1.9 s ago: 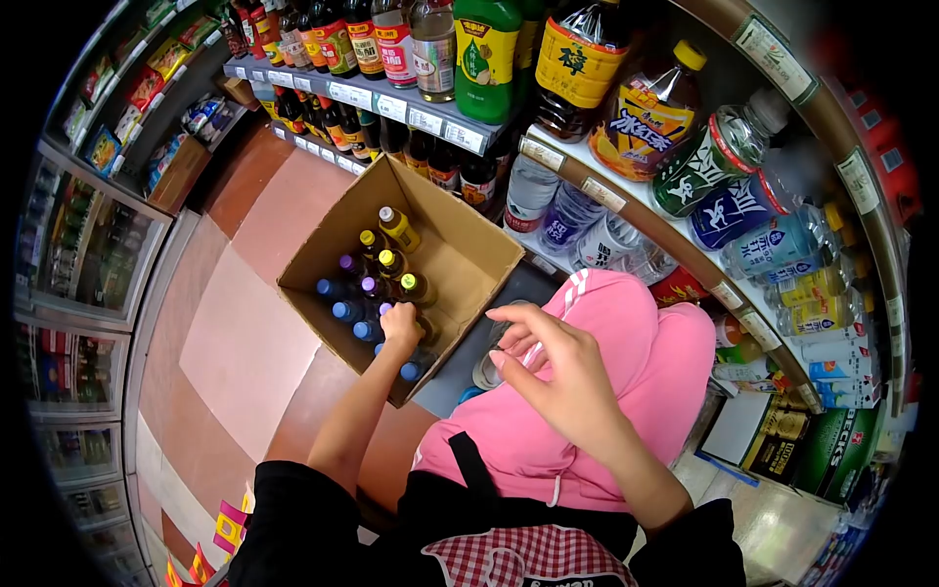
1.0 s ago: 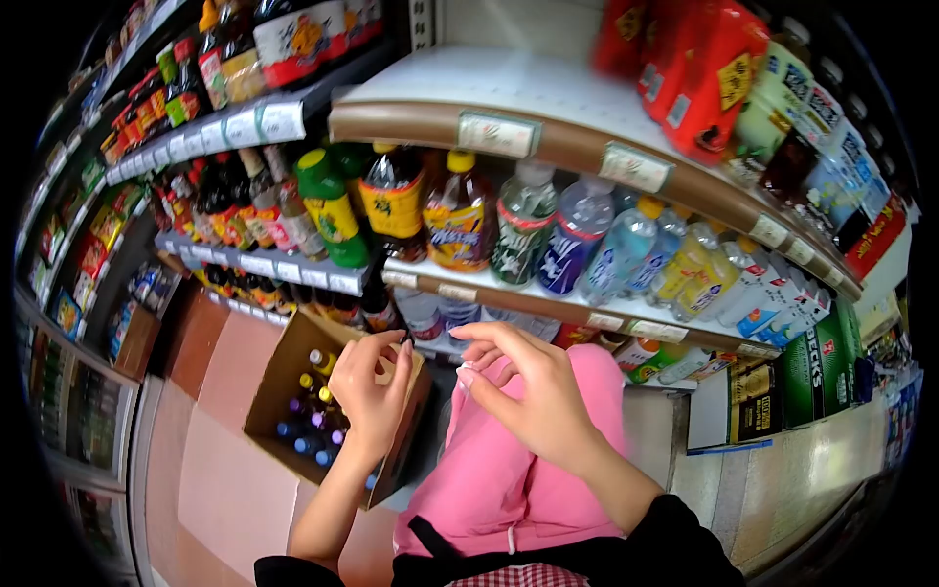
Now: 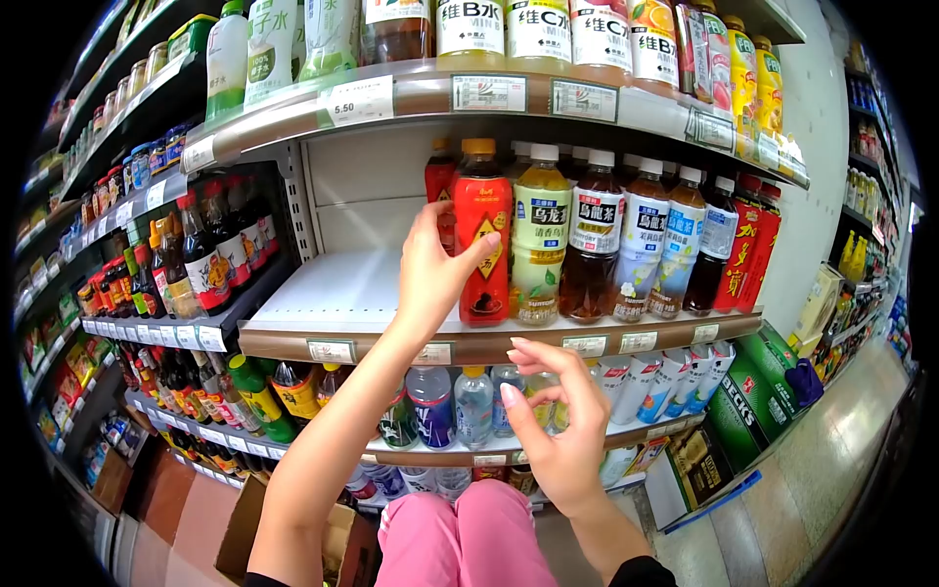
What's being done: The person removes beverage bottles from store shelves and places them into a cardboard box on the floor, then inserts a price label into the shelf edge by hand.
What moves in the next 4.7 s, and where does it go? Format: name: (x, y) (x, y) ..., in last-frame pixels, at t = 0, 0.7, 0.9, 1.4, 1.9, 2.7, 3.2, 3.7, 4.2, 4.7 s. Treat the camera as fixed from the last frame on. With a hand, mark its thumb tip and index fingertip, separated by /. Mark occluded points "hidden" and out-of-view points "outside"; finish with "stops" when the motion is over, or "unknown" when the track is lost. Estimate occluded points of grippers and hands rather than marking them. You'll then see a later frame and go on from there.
red plum drink bottle with orange cap: (483, 235) (483, 237) (490, 232) (490, 249) (491, 256) (421, 398) (287, 496) (282, 516) (273, 517) (266, 519)
left hand: (492, 235)/(452, 206) (505, 211)/(454, 183) (514, 224)/(460, 186) (518, 262)/(474, 207) (491, 296)/(458, 238) (332, 439)/(285, 393) (300, 497)/(265, 471) (290, 521)/(275, 504) (288, 530)/(274, 519) (283, 531)/(270, 520)
right hand: (506, 389)/(516, 340) (536, 353)/(548, 304) (545, 278)/(555, 228) (495, 218)/(526, 192) (491, 235)/(518, 198) (328, 445)/(339, 409) (285, 493)/(286, 459) (284, 523)/(280, 496) (277, 526)/(278, 506) (275, 532)/(273, 512)

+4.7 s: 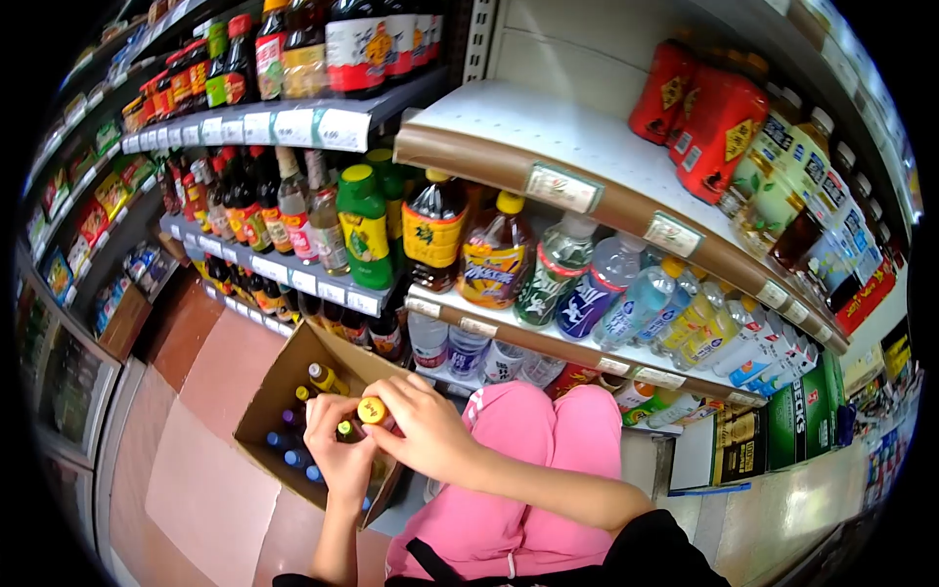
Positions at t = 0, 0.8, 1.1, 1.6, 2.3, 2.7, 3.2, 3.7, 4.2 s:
red plum drink bottle with orange cap: (377, 417) (363, 435) (365, 436) (376, 444) stops
left hand: (377, 423)/(362, 407) (364, 431)/(348, 423) (370, 438)/(354, 432) (373, 448)/(361, 440) (386, 394)/(382, 388) (505, 366)/(505, 351) (568, 250)/(581, 212) (531, 204)/(530, 159) (536, 204)/(525, 166)
right hand: (371, 428)/(374, 398) (387, 448)/(380, 419) (387, 459)/(380, 432) (399, 459)/(396, 440) (497, 421)/(503, 391) (629, 395)/(640, 366) (686, 366)/(698, 338) (619, 245)/(625, 210) (613, 214)/(619, 188)

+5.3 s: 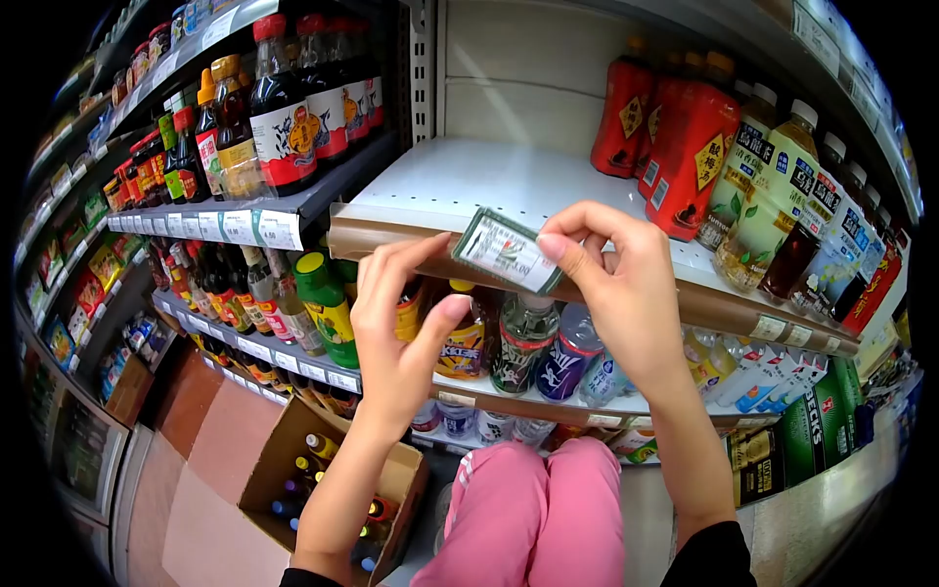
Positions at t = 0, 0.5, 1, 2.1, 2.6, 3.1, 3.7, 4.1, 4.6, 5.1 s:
bunch of green-edged paper price labels: (509, 251) (479, 339) (486, 369) (497, 371) (505, 375) (514, 391) (514, 373) (511, 368) (511, 368) (501, 379)
left hand: (475, 300)/(442, 240) (432, 340)/(426, 337) (463, 376)/(453, 347) (438, 410)/(419, 379) (515, 417)/(490, 379) (512, 430)/(492, 390) (474, 426)/(482, 393) (505, 416)/(494, 385) (506, 423)/(483, 385) (520, 423)/(492, 387)
right hand: (546, 244)/(550, 244) (519, 351)/(511, 346) (525, 380)/(515, 382) (544, 376)/(535, 387) (531, 392)/(531, 403) (526, 408)/(528, 416) (559, 369)/(544, 385) (556, 371)/(540, 363) (559, 370)/(546, 362) (534, 407)/(513, 378)

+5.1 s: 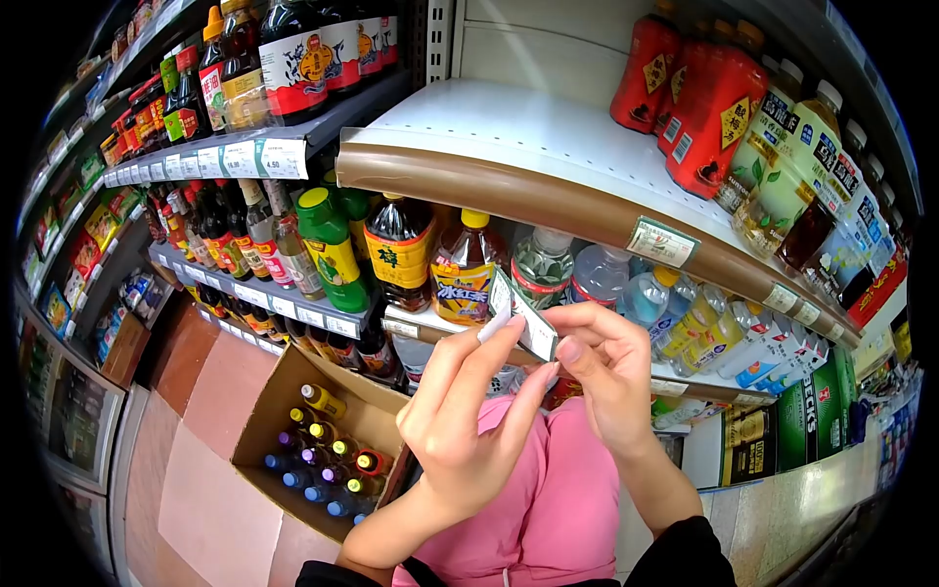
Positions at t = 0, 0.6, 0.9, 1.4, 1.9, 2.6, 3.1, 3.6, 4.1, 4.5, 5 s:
bunch of green-edged paper price labels: (519, 316) (529, 318) (527, 321) (517, 321) (520, 320) (514, 317) (503, 326) (469, 324) (480, 321) (490, 323) (445, 316)
single green-edged price label: hidden hidden hidden hidden hidden hidden (544, 327) (533, 315) (534, 317) (529, 323) (542, 307)
left hand: (539, 365)/(513, 320) (536, 374)/(528, 332) (523, 369)/(522, 339) (486, 350)/(472, 320) (525, 362)/(512, 325) (520, 359)/(513, 338) (513, 363)/(503, 348) (479, 359)/(463, 357) (489, 358)/(478, 347) (504, 363)/(496, 342) (438, 344)/(422, 348)
right hand: (557, 346)/(533, 314) (558, 355)/(547, 310) (558, 345)/(543, 311) (577, 312)/(554, 325) (570, 324)/(538, 320) (546, 357)/(535, 307) (560, 330)/(538, 319) (568, 317)/(555, 314) (559, 336)/(555, 328) (538, 351)/(536, 333) (586, 317)/(574, 299)

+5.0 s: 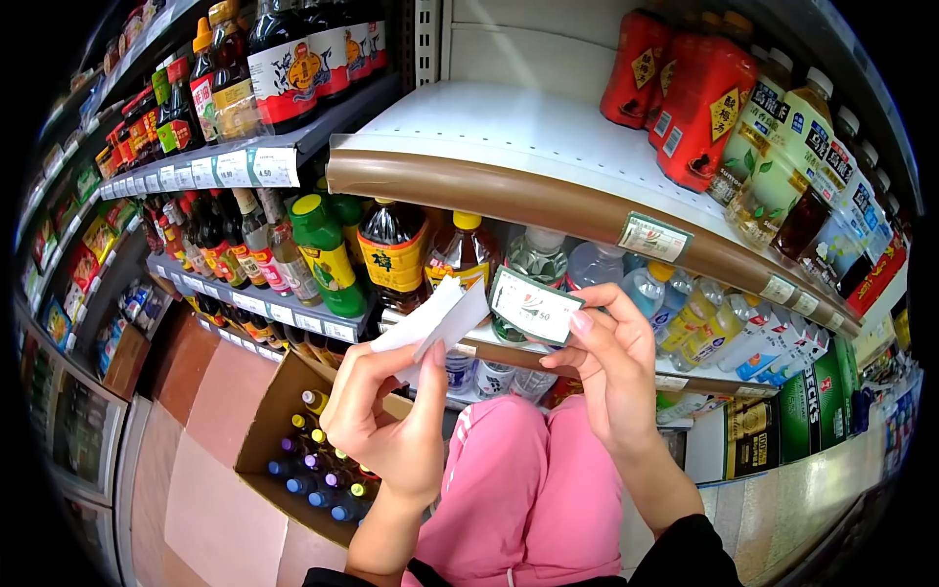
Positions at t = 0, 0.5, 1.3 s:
bunch of green-edged paper price labels: (437, 318) (428, 324) (500, 323)
single green-edged price label: (534, 307) (542, 310) (587, 290)
left hand: (431, 347)/(415, 351) (421, 340)/(361, 316) (485, 324)/(484, 316)
right hand: (579, 314)/(566, 297) (582, 310)/(579, 293) (618, 296)/(618, 280)

